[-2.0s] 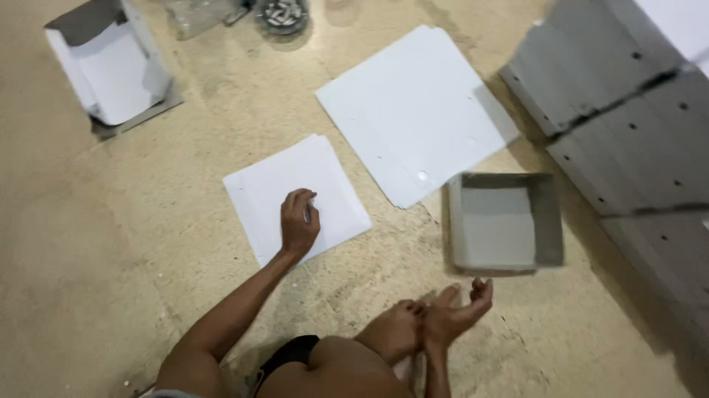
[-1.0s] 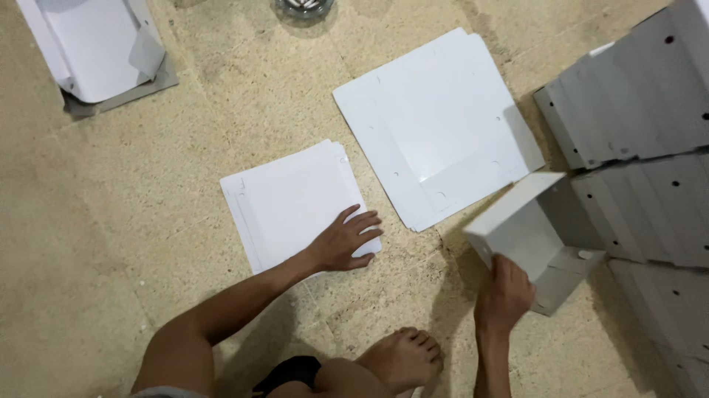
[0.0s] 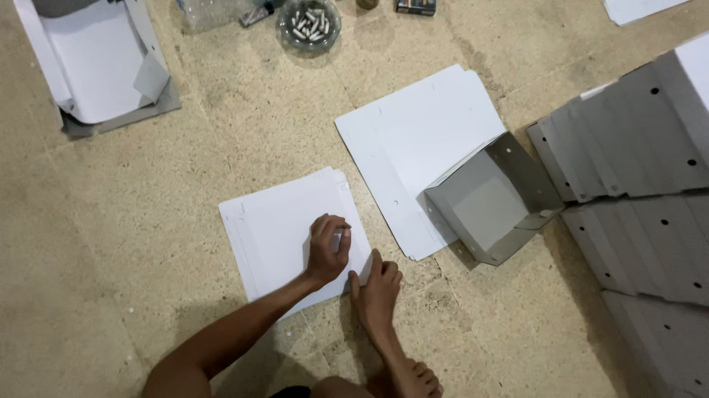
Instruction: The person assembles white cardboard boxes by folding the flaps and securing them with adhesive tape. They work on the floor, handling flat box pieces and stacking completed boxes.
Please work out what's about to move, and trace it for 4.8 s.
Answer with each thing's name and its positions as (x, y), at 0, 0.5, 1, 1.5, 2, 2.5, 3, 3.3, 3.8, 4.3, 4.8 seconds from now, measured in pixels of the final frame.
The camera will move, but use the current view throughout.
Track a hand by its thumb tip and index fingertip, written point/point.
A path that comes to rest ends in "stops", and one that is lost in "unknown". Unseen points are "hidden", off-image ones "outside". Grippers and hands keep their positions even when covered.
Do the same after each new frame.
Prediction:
shallow cardboard lid, white outside and grey inside: (297, 241) (297, 241) (298, 243) (301, 241) (318, 198) (429, 295) (493, 360) (504, 362) (502, 358) (502, 357) (503, 381)
left hand: (346, 230)/(348, 230) (343, 229)/(347, 230) (325, 219)/(335, 227) (347, 291)/(348, 235) (269, 207)/(286, 201) (408, 235)/(405, 215) (484, 299)/(515, 267) (531, 307)/(536, 296) (541, 300)/(542, 295) (545, 306)/(554, 311) (560, 333)/(555, 336)
right hand: (353, 273)/(376, 251) (358, 273)/(367, 260) (368, 272)/(379, 261) (358, 259)/(355, 253) (424, 263)/(441, 261) (535, 292)/(539, 274) (588, 392)/(600, 389) outside outside/(569, 390) (572, 381)/(561, 375) outside

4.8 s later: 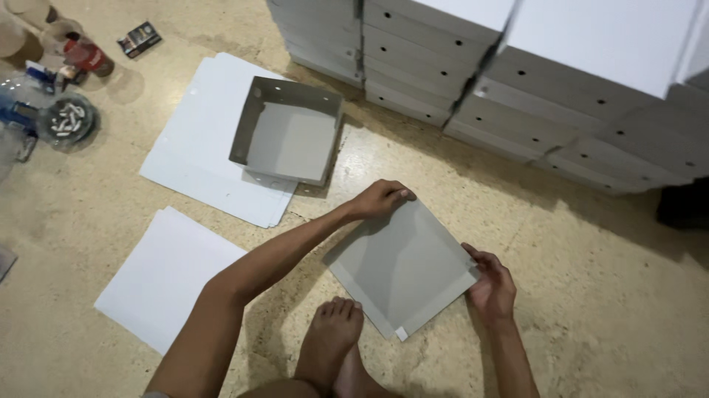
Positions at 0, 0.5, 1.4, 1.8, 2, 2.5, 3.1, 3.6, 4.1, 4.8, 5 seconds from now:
shallow cardboard lid, white outside and grey inside: (403, 263) (409, 259) (404, 250) (399, 240) (389, 238) (380, 232) (378, 222) stops
left hand: (409, 192)/(414, 197) (439, 192)/(438, 193) (458, 210)/(462, 208) (426, 274)/(423, 276) (414, 303)/(410, 293) (411, 295)/(401, 299) (408, 281)/(403, 285) (403, 279)/(401, 284) (406, 283)/(404, 287) (401, 285)/(405, 281) (401, 286)/(404, 282)
right hand: (494, 258)/(477, 254) (484, 274)/(470, 266) (450, 298)/(451, 288) (430, 300)/(433, 292) (417, 303)/(418, 294) (413, 295)/(414, 296) (407, 288)/(401, 289) stops

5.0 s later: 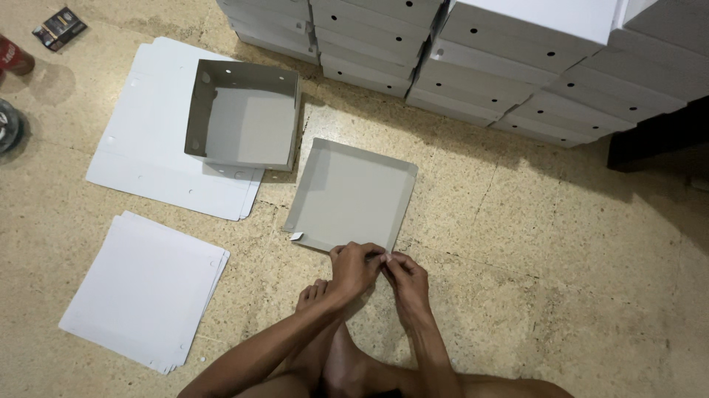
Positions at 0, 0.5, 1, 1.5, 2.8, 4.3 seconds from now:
shallow cardboard lid, white outside and grey inside: (351, 199) (351, 198) (352, 202) (354, 203) (349, 216) (343, 221)
left hand: (383, 258)/(386, 254) (382, 252)/(384, 251) (378, 254)/(384, 253) (376, 257)/(383, 255) (404, 189)/(407, 182) (401, 200)/(402, 199)
right hand: (385, 256)/(381, 258) (387, 258)/(379, 254) (386, 258)/(381, 266) (382, 263)/(383, 266) (385, 271)/(380, 280) (410, 202)/(407, 203)

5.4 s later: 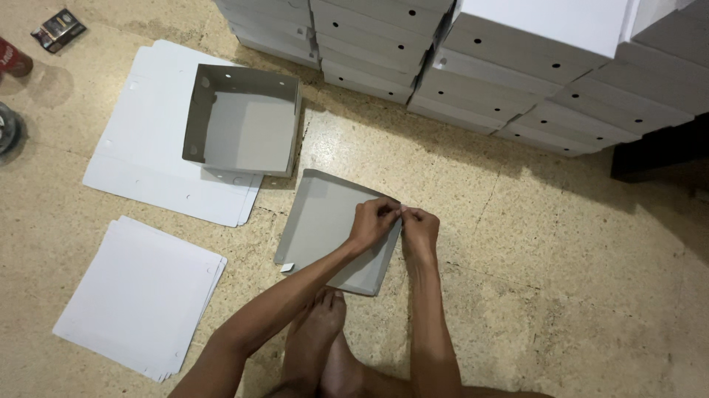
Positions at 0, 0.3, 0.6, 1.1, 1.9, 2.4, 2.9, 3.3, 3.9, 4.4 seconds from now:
shallow cardboard lid, white outside and grey inside: (339, 232) (339, 233) (336, 233) (336, 236) (348, 235) (355, 235) (356, 222) (351, 215) (372, 245) (381, 225)
left hand: (402, 211)/(404, 208) (402, 208)/(403, 206) (396, 213)/(403, 210) (378, 209)/(387, 211) (344, 195)/(350, 187) (335, 175)/(337, 173) (352, 164)/(353, 158) (397, 179)/(404, 184) (441, 261)/(428, 263) (406, 277)/(409, 277)
right hand: (402, 209)/(398, 210) (400, 206)/(397, 209) (398, 208)/(395, 212) (393, 211)/(395, 217) (406, 223)/(404, 228) (415, 225)/(412, 236) (418, 231)/(413, 243) (387, 272)/(384, 279) (433, 269)/(432, 272) (419, 273)/(418, 277)

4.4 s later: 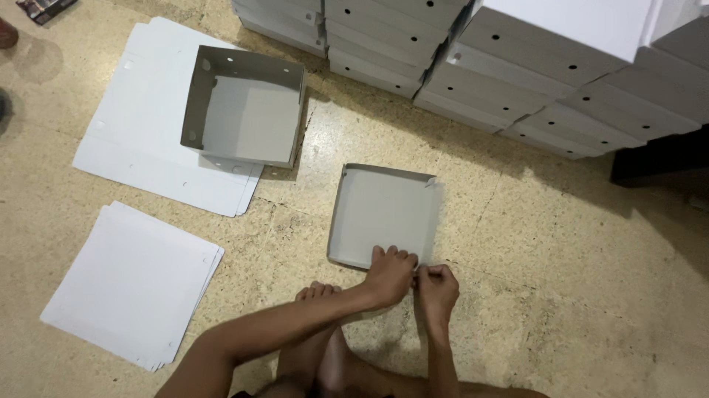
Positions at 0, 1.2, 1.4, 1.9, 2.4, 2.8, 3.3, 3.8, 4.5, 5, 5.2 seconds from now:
shallow cardboard lid, white outside and grey inside: (383, 220) (347, 205) (346, 198) (342, 199) stops
left hand: (407, 273)/(410, 273) (377, 264)/(376, 263) (373, 259)/(374, 259) (373, 257)/(373, 256) (370, 257)/(373, 253) (365, 251)/(371, 250) (362, 244)/(366, 240) (360, 240)/(365, 240) (361, 241)/(364, 238) (369, 193)/(369, 186) (395, 168)/(397, 150)
right hand: (421, 270)/(420, 274) (383, 263)/(376, 265) (382, 257)/(375, 257) (376, 256)/(372, 258) (372, 257)/(369, 256) (373, 258)/(368, 255) (368, 258)/(370, 266) (364, 254)/(366, 263) (369, 254)/(367, 266) (399, 207)/(399, 213) (404, 180)/(407, 188)

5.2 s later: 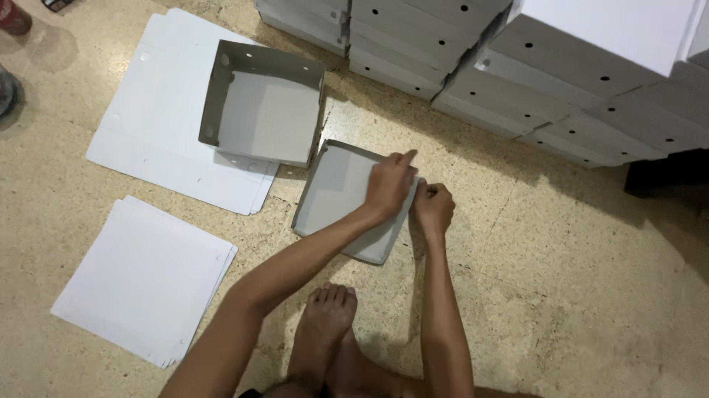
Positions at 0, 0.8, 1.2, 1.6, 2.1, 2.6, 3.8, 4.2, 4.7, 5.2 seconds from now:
shallow cardboard lid, white outside and grey inside: (354, 202) (352, 201) (354, 207) (357, 213) (354, 214) (351, 215) (350, 217) (353, 218) (365, 217) (376, 214)
left hand: (412, 170)/(415, 152) (411, 178)/(411, 177) (411, 180)/(412, 178) (406, 183)/(408, 179) (401, 184)/(403, 179) (399, 185)/(404, 182) (397, 193)/(404, 180) (396, 198)/(405, 181) (336, 184)/(339, 167) (338, 156)/(355, 141)
right hand: (421, 183)/(423, 191) (418, 173)/(417, 174) (416, 184)/(412, 183) (412, 182)/(410, 181) (408, 184)/(407, 181) (405, 183)/(403, 181) (409, 185)/(407, 182) (407, 182)/(404, 182) (410, 188)/(410, 186) (432, 180)/(437, 170)

